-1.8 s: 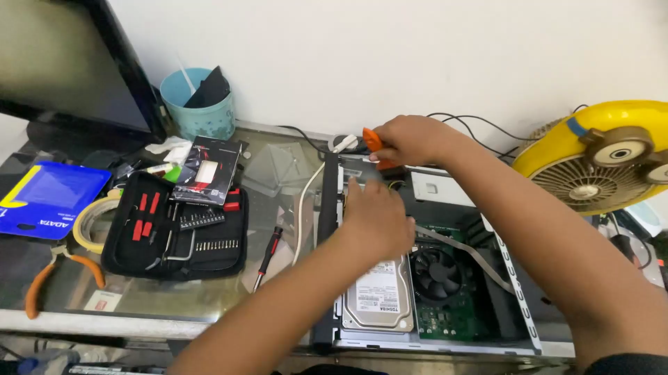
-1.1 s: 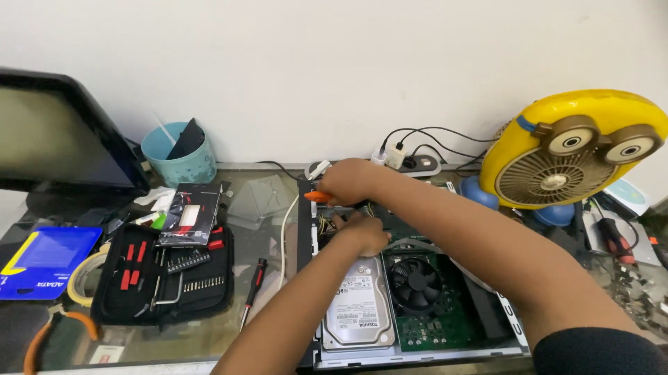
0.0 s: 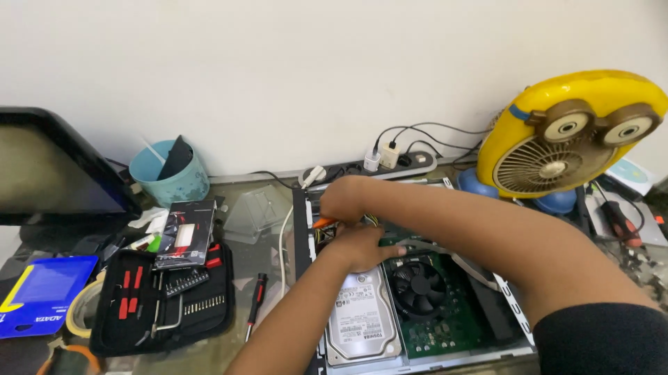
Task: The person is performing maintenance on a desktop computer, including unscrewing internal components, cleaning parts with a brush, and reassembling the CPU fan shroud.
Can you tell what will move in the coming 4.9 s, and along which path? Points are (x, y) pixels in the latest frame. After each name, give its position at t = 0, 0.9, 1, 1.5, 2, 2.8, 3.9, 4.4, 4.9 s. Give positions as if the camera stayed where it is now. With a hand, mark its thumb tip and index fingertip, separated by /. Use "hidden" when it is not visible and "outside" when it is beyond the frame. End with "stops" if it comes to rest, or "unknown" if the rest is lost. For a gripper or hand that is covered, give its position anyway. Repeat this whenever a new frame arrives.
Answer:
orange-handled brush: (327, 222) (332, 219) (330, 220) (335, 203) (346, 190) (330, 206) (402, 164) (408, 167) (371, 174)
left hand: (404, 247)/(382, 238) (403, 254)/(381, 241) (404, 254)/(380, 240) (403, 254)/(380, 241) (403, 255)/(381, 239) (402, 256)/(379, 238) (409, 252)/(382, 240) (409, 249)/(372, 217) (382, 234)/(364, 215)
right hand: (346, 226)/(343, 216) (345, 221)/(342, 216) (344, 221)/(340, 214) (343, 212)/(345, 201) (348, 205)/(347, 198) (352, 211)/(345, 205) (395, 170)/(398, 160) (401, 172)/(402, 161) (369, 181)/(369, 168)

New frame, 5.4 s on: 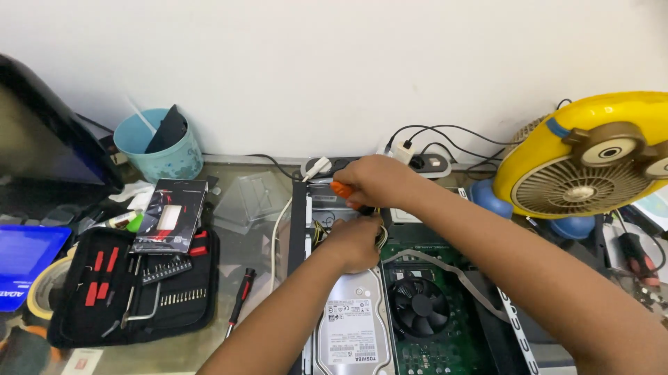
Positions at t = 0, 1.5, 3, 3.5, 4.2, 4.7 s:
orange-handled brush: (347, 193) (350, 189) (405, 169) (546, 222) (534, 274) hidden
left hand: (377, 250)/(378, 231) (380, 251)/(379, 235) (388, 240)/(376, 219) (327, 257)/(290, 285) (370, 355)/(351, 289) (367, 356)/(346, 287)
right hand: (349, 203)/(348, 191) (354, 201)/(346, 177) (394, 176)/(409, 161) (541, 224)/(551, 208) (532, 294)/(524, 272) (518, 326)/(503, 268)

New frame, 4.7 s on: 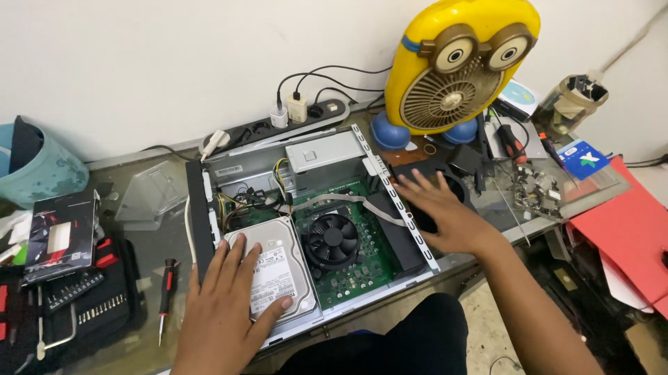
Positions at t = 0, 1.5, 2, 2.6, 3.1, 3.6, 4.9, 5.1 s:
left hand: (288, 296)/(258, 245) (262, 229)/(237, 196) (271, 237)/(234, 201) (270, 231)/(236, 192) (258, 225)/(228, 195) (253, 220)/(228, 194) (259, 196)/(233, 172) (260, 196)/(233, 172)
right hand: (421, 230)/(395, 185) (447, 246)/(441, 214) (430, 215)/(423, 183) (445, 241)/(445, 206) (453, 239)/(452, 205) (439, 238)/(437, 205) (424, 147)/(420, 141) (424, 176)/(415, 167)

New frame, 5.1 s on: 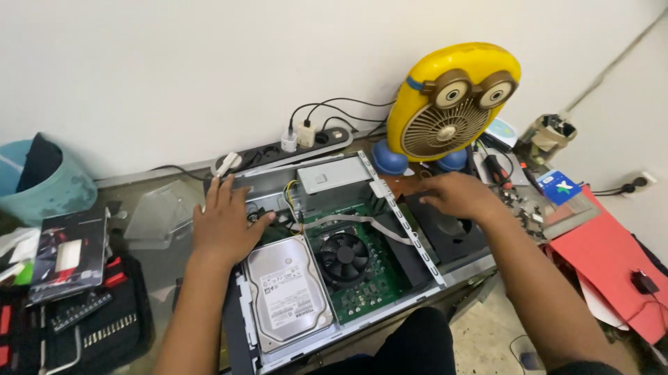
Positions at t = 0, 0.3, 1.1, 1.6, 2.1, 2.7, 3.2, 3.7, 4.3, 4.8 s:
orange-handled brush: hidden hidden (408, 169) (379, 168) (358, 129) (355, 146) (379, 120) (353, 119) (347, 121) (353, 144)
right hand: (422, 199)/(413, 190) (403, 214)/(392, 199) (402, 174)/(407, 150) (386, 165)/(390, 163) (376, 130)/(363, 124) (375, 156)/(366, 151) (383, 126)/(376, 122) (366, 128)/(351, 130) (360, 129)/(343, 131) (369, 139)/(366, 141)

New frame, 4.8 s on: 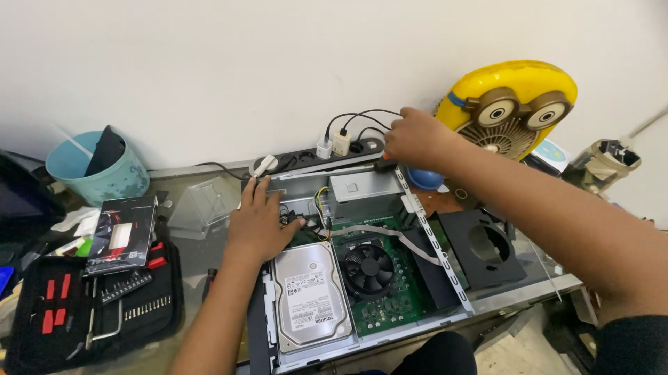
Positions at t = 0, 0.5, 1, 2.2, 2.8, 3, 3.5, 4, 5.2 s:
orange-handled brush: (390, 154) (386, 164) (412, 174) (405, 160) (383, 173) (375, 169) (371, 173) (381, 171) (367, 210)
left hand: (302, 221)/(279, 197) (303, 223)/(280, 199) (304, 221)/(280, 199) (300, 221)/(278, 199) (295, 216)/(275, 196) (295, 216)/(275, 196) (295, 214)/(275, 194) (276, 204)/(262, 180) (272, 214)/(269, 189)
right hand: (407, 150)/(403, 152) (409, 166)/(401, 161) (392, 176)/(396, 177) (414, 175)/(406, 168) (392, 183)/(384, 165) (381, 181)/(374, 161) (381, 189)/(374, 169) (388, 177)/(390, 149) (365, 216)/(363, 212)

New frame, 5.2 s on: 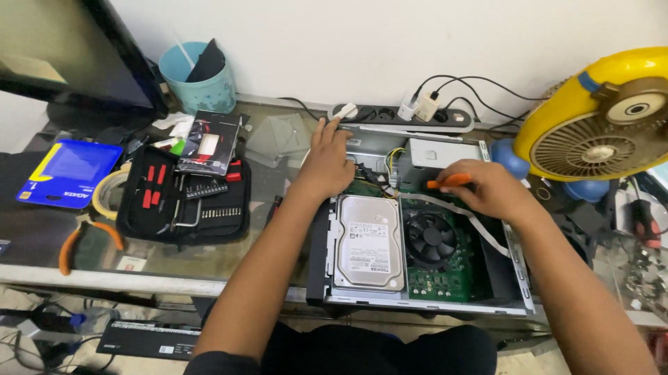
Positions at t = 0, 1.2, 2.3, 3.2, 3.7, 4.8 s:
orange-handled brush: (449, 182) (259, 168) (270, 184) stops
black and red screwdriver: (274, 209) (274, 209) (265, 229) (345, 273) (263, 243) (275, 231)
left hand: (346, 162)/(348, 138) (321, 319)/(311, 260) (252, 261)/(242, 252) (325, 288)/(330, 275) (251, 265)/(250, 250) (260, 215)/(252, 200)
right hand: (443, 188)/(442, 183) (254, 185)/(267, 170) (322, 248)/(315, 223) (435, 311)/(392, 248) (487, 338)/(423, 286) unknown

